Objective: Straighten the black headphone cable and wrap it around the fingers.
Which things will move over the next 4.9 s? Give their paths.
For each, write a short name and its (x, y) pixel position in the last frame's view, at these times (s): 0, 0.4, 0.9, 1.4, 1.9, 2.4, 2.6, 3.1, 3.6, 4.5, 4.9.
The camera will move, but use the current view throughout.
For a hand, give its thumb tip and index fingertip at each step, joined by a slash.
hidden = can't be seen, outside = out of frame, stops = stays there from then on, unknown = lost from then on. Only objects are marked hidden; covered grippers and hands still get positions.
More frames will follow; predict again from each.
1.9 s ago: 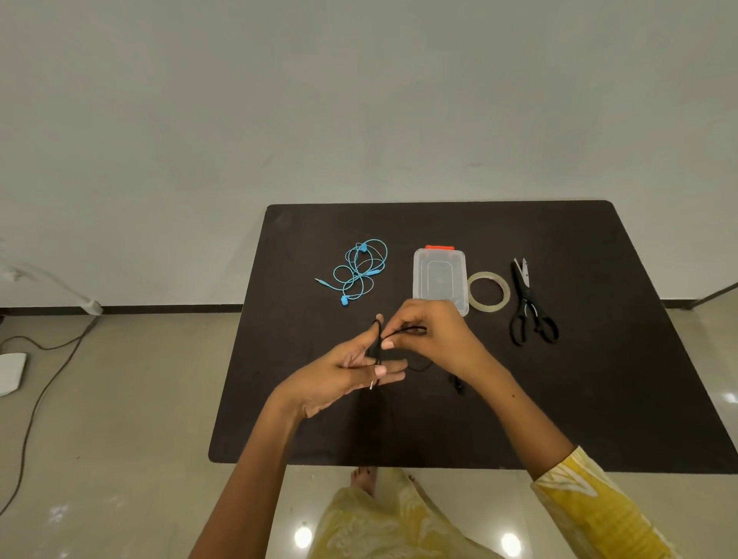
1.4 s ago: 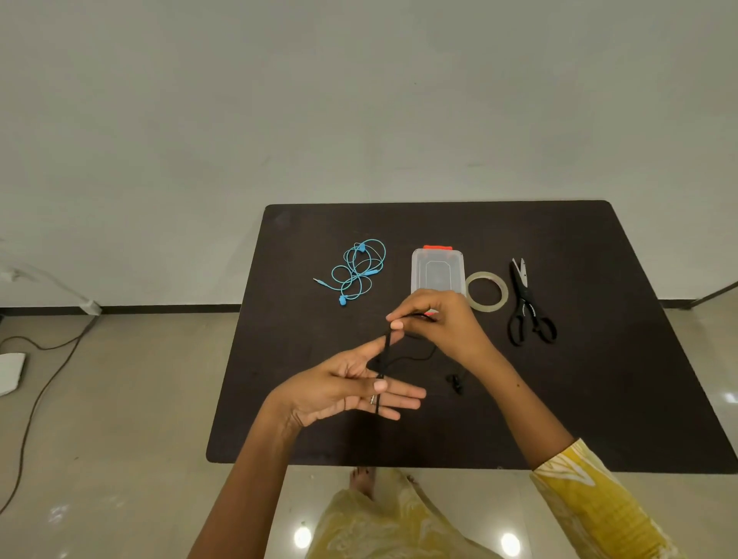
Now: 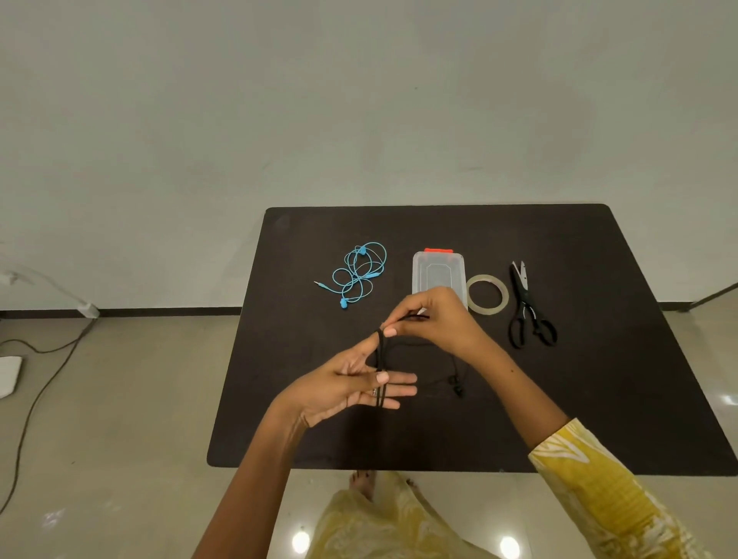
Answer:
black wired headphones: (381, 360) (381, 377) (355, 327) (358, 338) (382, 373) (369, 338) (358, 324) (370, 340) (381, 358) (369, 335) (362, 312)
left hand: (390, 379)/(398, 328) (386, 394)/(408, 352) (367, 332)/(346, 296) (373, 352)/(350, 313) (389, 393)/(404, 347) (379, 348)/(373, 309) (371, 331)/(354, 296) (385, 355)/(368, 309) (386, 377)/(399, 332) (374, 342)/(386, 309) (372, 315)/(363, 282)
right hand: (385, 331)/(384, 324) (388, 338)/(386, 332) (367, 367)/(363, 373) (378, 352)/(373, 347) (387, 330)/(383, 327) (392, 361)/(374, 350) (374, 363)/(371, 372) (382, 354)/(377, 349) (386, 342)/(381, 325) (383, 335)/(372, 330) (379, 340)/(373, 352)

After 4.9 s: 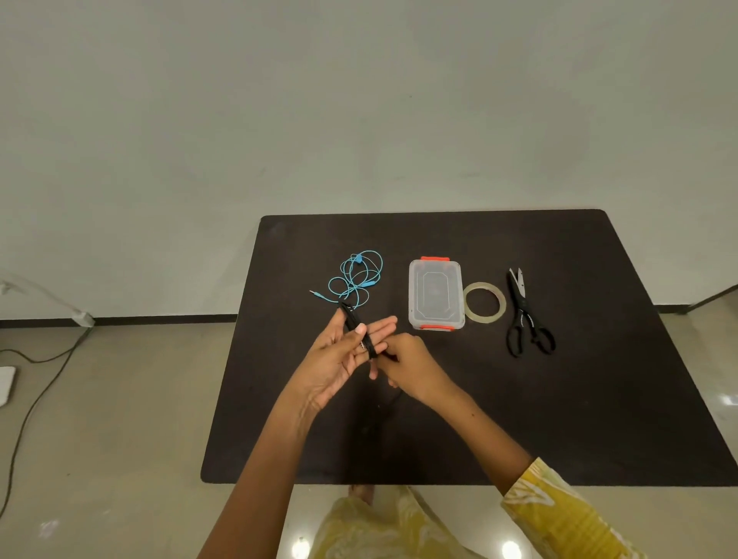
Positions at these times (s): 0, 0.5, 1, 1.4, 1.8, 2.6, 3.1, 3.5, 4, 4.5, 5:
black wired headphones: (357, 326) (356, 338) (370, 371) (372, 376) (367, 391) (363, 374) (366, 361) (370, 364) (373, 361) (369, 363) (359, 360)
left hand: (368, 329)/(358, 294) (368, 348)/(348, 312) (380, 388)/(385, 346) (383, 392)/(396, 350) (374, 407)/(392, 369) (369, 384)/(388, 348) (374, 367)/(381, 335) (371, 366)/(385, 340) (361, 370)/(375, 363) (372, 370)/(388, 361) (363, 364)/(382, 358)
right hand: (375, 354)/(368, 367) (374, 365)/(370, 359) (396, 347)/(385, 345) (392, 329)/(391, 347) (396, 342)/(386, 342) (384, 348)/(375, 341) (374, 349)/(365, 349) (377, 358)/(369, 356) (391, 354)/(395, 341) (377, 372)/(370, 358) (368, 379)/(359, 355)

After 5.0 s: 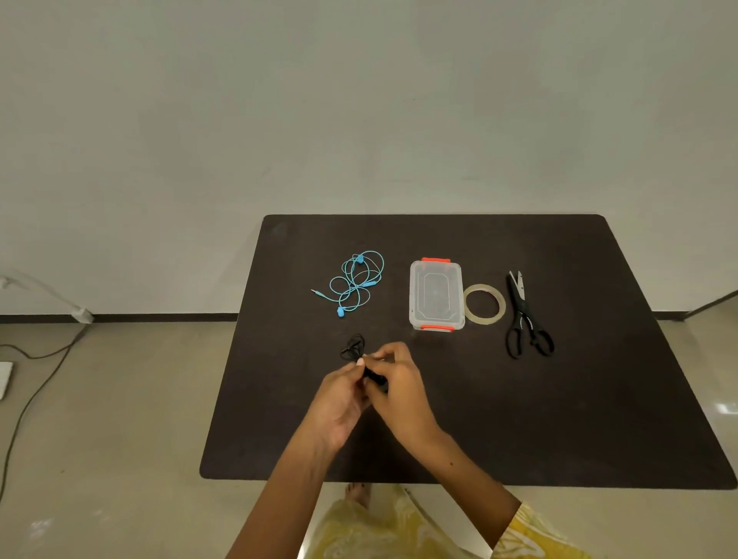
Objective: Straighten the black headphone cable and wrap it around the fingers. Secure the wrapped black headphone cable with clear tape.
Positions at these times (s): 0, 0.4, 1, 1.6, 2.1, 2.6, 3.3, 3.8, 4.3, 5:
black wired headphones: (360, 358) (356, 355) (364, 346) (446, 343) (463, 344) (483, 343) (472, 346) (489, 343) (488, 344) (458, 322)
roll of clear tape: (484, 304) (484, 304) (484, 304) (485, 303) (498, 332) (511, 352) (498, 367) (499, 349) (493, 348) (475, 339)
left hand: (364, 362)/(382, 357) (356, 357)/(370, 354) (365, 337)/(376, 337) (445, 336)/(456, 335) (462, 333)/(476, 338) (487, 335)/(498, 341) (473, 337)/(487, 340) (486, 332)/(506, 339) (488, 341)/(503, 340) (454, 315)/(473, 313)
right hand: (368, 377)/(360, 353) (356, 370)/(353, 349) (404, 338)/(398, 333) (494, 336)/(487, 313) (501, 346)/(498, 343) (516, 341)/(499, 318) (497, 355)/(491, 344) (499, 335)/(501, 336) (499, 330)/(497, 332) (496, 344)/(498, 314)

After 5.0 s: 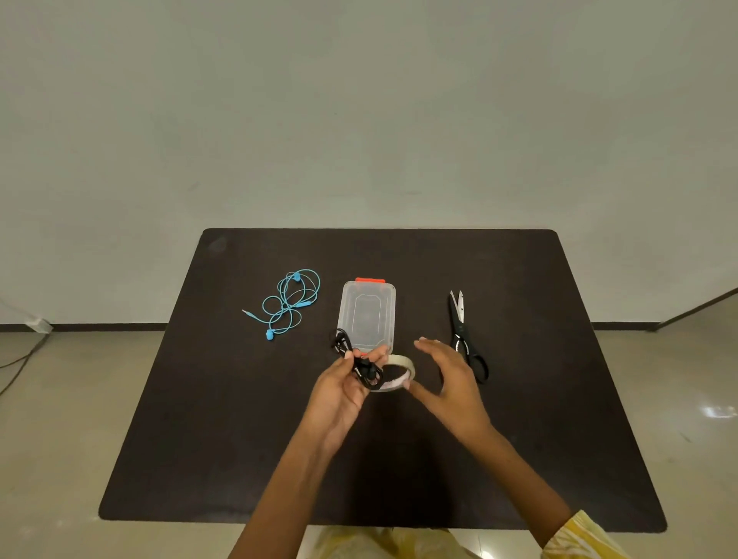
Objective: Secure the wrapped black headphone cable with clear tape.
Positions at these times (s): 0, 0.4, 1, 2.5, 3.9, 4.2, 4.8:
black wired headphones: (357, 361) (347, 360) (387, 359) (426, 277) (373, 328) (362, 352) (352, 367)
roll of clear tape: (392, 372) (403, 377) (420, 383) (437, 320) (448, 344) stops
black-handled scissors: (460, 335) (460, 335) (460, 335) (465, 358) (480, 342) (485, 347) (482, 350)
strip of clear tape: hidden hidden hidden hidden (419, 339) (413, 367) (407, 380)
left hand: (356, 351)/(372, 351) (345, 350)/(358, 351) (387, 347)/(401, 354) (424, 272)/(439, 273) (372, 318)/(381, 318) (360, 342)/(371, 341) (351, 355)/(363, 358)
right hand: (405, 381)/(412, 347) (403, 373)/(400, 363) (445, 409)/(433, 365) (520, 370)/(444, 401) (469, 350)/(471, 369) (483, 372)/(496, 378) (474, 382)/(480, 381)

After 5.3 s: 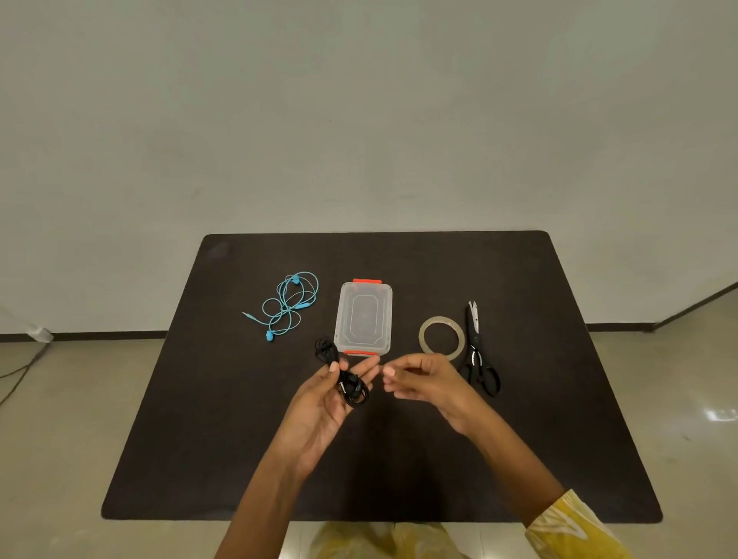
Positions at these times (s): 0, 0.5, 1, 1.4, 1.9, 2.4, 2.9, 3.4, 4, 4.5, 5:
black wired headphones: (343, 375) (331, 378) (349, 376) (357, 384) (355, 374) (358, 370) (365, 372) (368, 384) (372, 380) (366, 371) (370, 372)
strip of clear tape: (382, 371) (360, 379) hidden hidden hidden (362, 364) (367, 365) (374, 376) (372, 370) (371, 364) (373, 361)
left hand: (342, 363)/(354, 365) (325, 367)/(341, 369) (350, 372)/(366, 373) (360, 377)/(377, 388) (349, 360)/(376, 377) (353, 355)/(379, 362) (364, 358)/(390, 349) (373, 371)/(392, 355) (372, 374)/(382, 381) (366, 364)/(389, 367) (367, 360)/(385, 378)
right hand: (383, 369)/(379, 371) (371, 374)/(373, 375) (343, 373)/(347, 374) (352, 375)/(358, 375) (359, 367)/(359, 366) (368, 364)/(366, 359) (369, 363)/(366, 361) (374, 378)/(363, 374) (375, 369)/(375, 370) (375, 369)/(371, 372) (377, 362)/(377, 371)

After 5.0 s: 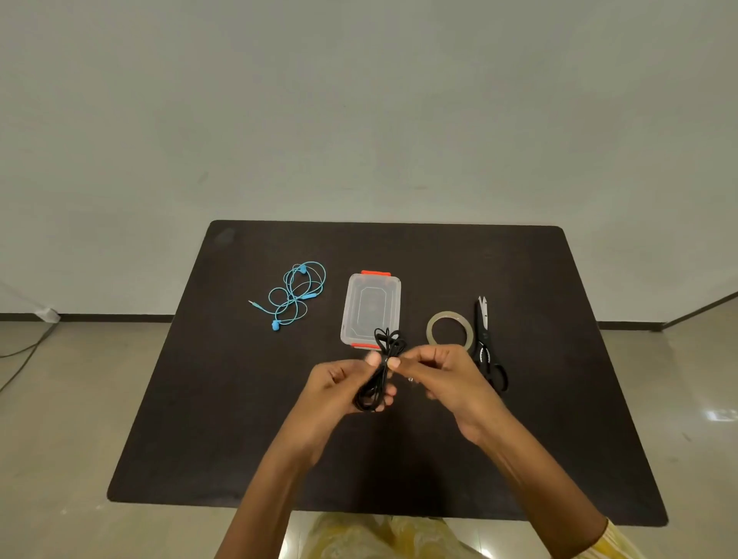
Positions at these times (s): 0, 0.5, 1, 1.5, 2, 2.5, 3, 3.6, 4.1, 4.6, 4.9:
black wired headphones: (381, 369) (387, 371) (394, 371) (397, 377) (397, 384) (391, 376) (395, 371) (398, 375) (400, 370) (399, 364) (395, 355)
strip of clear tape: (384, 358) (393, 360) (397, 365) (401, 369) (401, 373) (396, 365) (399, 360) (403, 364) (405, 356) (405, 353) (401, 340)
left hand: (377, 357)/(395, 375) (389, 362)/(405, 384) (393, 365)/(400, 376) (396, 365)/(415, 386) (394, 380)/(408, 390) (393, 378)/(412, 382) (372, 343)/(417, 380) (403, 363)/(418, 398) (401, 366)/(416, 376) (402, 356)/(416, 374) (389, 343)/(414, 353)
right hand: (388, 360)/(388, 368) (395, 369)/(381, 366) (395, 364)/(392, 369) (401, 377)/(390, 372) (401, 375)/(399, 380) (398, 372)/(385, 369) (403, 359)/(401, 368) (411, 369)/(402, 372) (410, 365)/(393, 362) (409, 360)/(400, 365) (409, 350)/(391, 351)

